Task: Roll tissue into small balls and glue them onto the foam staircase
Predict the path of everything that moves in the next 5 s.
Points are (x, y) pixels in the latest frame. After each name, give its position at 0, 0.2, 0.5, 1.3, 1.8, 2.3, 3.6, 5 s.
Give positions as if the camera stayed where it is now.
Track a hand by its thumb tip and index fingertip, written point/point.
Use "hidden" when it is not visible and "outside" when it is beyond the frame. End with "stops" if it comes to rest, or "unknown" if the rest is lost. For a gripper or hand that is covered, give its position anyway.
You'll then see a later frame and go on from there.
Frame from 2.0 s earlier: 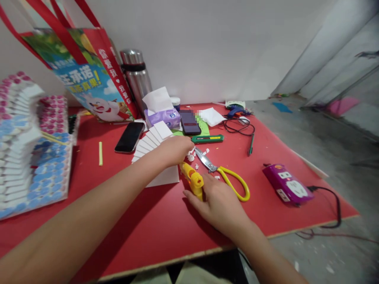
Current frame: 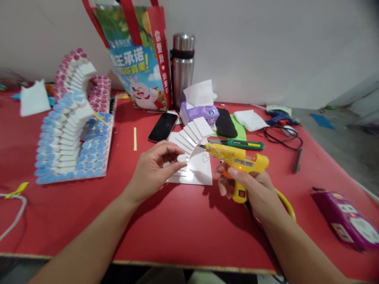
yellow hot glue gun: (240, 162) (240, 162) (238, 165) (235, 169) (233, 169) (234, 170) (243, 161) (243, 162)
small white tissue ball: (182, 159) (181, 158) (180, 152) (185, 156) (186, 157) (185, 156) (165, 162) (167, 163)
left hand: (188, 162)/(184, 155) (187, 162)/(182, 152) (182, 153)/(181, 148) (187, 158)/(183, 151) (186, 160)/(184, 153) (186, 159)/(182, 152) (168, 162)/(169, 160) (170, 161)/(170, 162)
right hand: (227, 167)/(220, 170) (227, 167)/(220, 171) (227, 169)/(218, 175) (223, 177)/(221, 193) (223, 176)/(224, 197) (223, 177)/(227, 199) (233, 166)/(228, 179) (231, 167)/(226, 182)

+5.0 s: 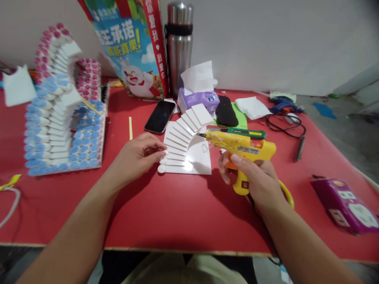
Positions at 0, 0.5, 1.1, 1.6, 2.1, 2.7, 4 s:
yellow hot glue gun: (244, 149) (244, 149) (245, 149) (245, 149) (247, 148) (292, 137) (276, 140)
small white tissue ball: hidden hidden hidden hidden hidden (235, 151) (217, 157)
left hand: (167, 151)/(167, 152) (163, 145)/(163, 145) (167, 150)/(163, 149) (163, 145)/(162, 153) (163, 154)/(160, 169) (192, 150)/(192, 152) (220, 153)/(216, 156)
right hand: (231, 155)/(225, 170) (231, 154)/(226, 169) (231, 155)/(226, 168) (231, 154)/(226, 165) (234, 153)/(228, 164) (277, 138)/(263, 144) (262, 139)/(248, 146)

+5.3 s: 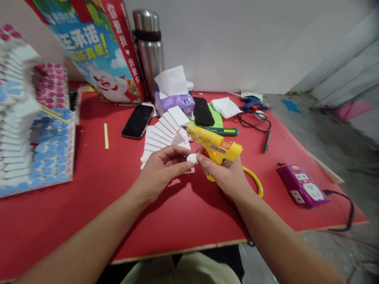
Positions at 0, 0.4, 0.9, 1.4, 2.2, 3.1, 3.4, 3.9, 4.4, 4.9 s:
yellow hot glue gun: (216, 147) (215, 146) (221, 148) (217, 150) (214, 149) (230, 140) (229, 140) (229, 144) stops
small white tissue ball: (192, 159) (192, 157) (166, 138) (170, 141) (169, 139) (184, 153) (185, 154) (186, 156) (186, 158) (187, 161)
left hand: (195, 163)/(190, 155) (197, 163)/(190, 154) (172, 139)/(165, 136) (175, 142)/(171, 139) (173, 141)/(169, 138) (187, 154)/(183, 151) (190, 155)/(185, 153) (194, 160)/(188, 153) (195, 162)/(188, 155) (195, 164)/(186, 160)
right hand: (197, 154)/(200, 158) (197, 153)/(199, 155) (205, 155)/(206, 165) (201, 157)/(203, 169) (199, 156)/(205, 171) (217, 142)/(210, 148) (216, 143)/(208, 149) (213, 147)/(206, 150) (211, 149)/(205, 153) (211, 149)/(206, 154)

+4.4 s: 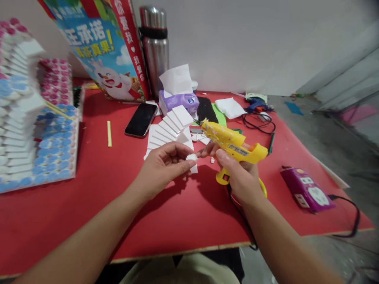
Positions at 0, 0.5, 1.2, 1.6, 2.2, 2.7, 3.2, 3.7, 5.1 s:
yellow hot glue gun: (234, 146) (234, 146) (238, 144) (237, 142) (232, 148) (232, 148) (233, 148) (238, 147) (247, 138)
right hand: (217, 150)/(210, 154) (217, 151)/(211, 155) (222, 146)/(215, 149) (221, 145)/(214, 148) (215, 151)/(208, 155) (216, 151)/(210, 154) (216, 151)/(209, 156) (221, 151)/(214, 155) (233, 135)/(228, 143)

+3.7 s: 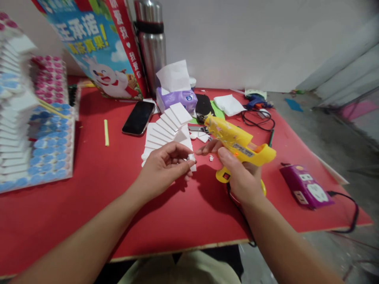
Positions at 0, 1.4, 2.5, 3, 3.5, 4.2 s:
yellow hot glue gun: (237, 144) (246, 135) (243, 135) (236, 159) (238, 163) (238, 165)
small white tissue ball: (192, 158) (188, 157) (144, 146) (152, 168) hidden hidden
left hand: (199, 162)/(191, 156) (191, 162)/(189, 155) (146, 148)/(148, 143) (151, 171)/(155, 163) (158, 173)/(157, 170) (157, 173)/(151, 172)
right hand: (219, 149)/(212, 153) (232, 132)/(227, 140) (228, 134)/(223, 142) (219, 158)/(216, 163) (222, 161)/(218, 160) (221, 163)/(218, 161)

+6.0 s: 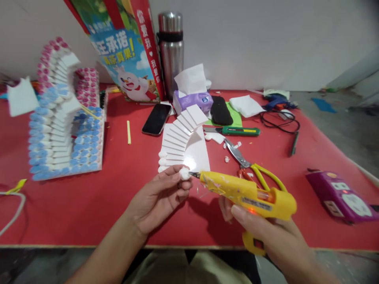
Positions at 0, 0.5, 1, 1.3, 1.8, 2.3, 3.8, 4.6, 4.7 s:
yellow hot glue gun: (252, 199) (248, 199) (249, 198) (249, 179) (227, 161) (227, 164) (231, 168) stops
small white tissue ball: (185, 174) (186, 173) (185, 170) (173, 166) (164, 165) (170, 170) (166, 169) stops
left hand: (183, 176)/(184, 168) (184, 177)/(184, 169) (183, 175)/(181, 167) (173, 169)/(169, 161) (165, 168)/(163, 163) (172, 172)/(169, 172) (162, 172)/(165, 169) stops
right hand: (226, 204)/(224, 211) (224, 208)/(225, 218) (225, 205)/(226, 216) (228, 178)/(225, 185) (219, 162)/(223, 161) (219, 167)/(226, 160) (173, 171)/(169, 172) (172, 170)/(170, 175) (172, 173)/(170, 169)

